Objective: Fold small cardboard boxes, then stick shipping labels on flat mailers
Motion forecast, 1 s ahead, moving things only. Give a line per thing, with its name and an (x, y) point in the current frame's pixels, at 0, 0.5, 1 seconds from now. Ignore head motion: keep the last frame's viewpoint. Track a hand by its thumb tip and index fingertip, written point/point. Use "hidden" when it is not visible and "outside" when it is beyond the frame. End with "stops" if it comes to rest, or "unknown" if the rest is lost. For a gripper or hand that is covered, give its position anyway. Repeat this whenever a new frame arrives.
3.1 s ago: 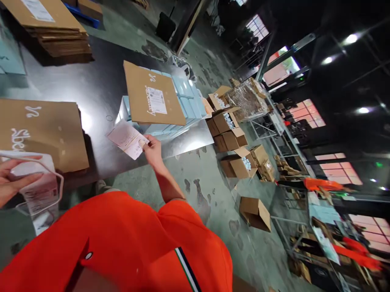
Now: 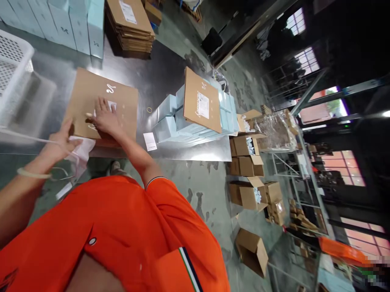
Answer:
strip of shipping labels: (79, 157) (93, 153) (108, 148)
right hand: (90, 113)/(99, 99) (144, 123)/(147, 119) unknown

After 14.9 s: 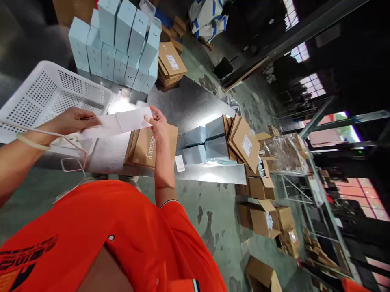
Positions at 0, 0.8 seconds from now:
left hand: (103, 123)/(100, 125) (102, 113)/(103, 112)
right hand: (143, 112)/(147, 109) (130, 115)/(130, 120)

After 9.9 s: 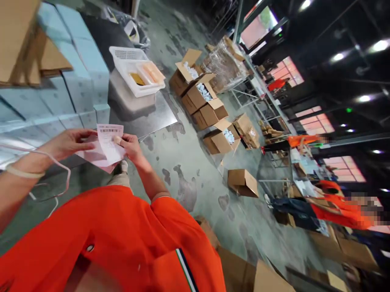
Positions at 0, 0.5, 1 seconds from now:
strip of shipping labels: (105, 148) (140, 111) (132, 109)
right hand: (109, 138)/(111, 140) (145, 99)/(149, 102) (140, 96)/(140, 97)

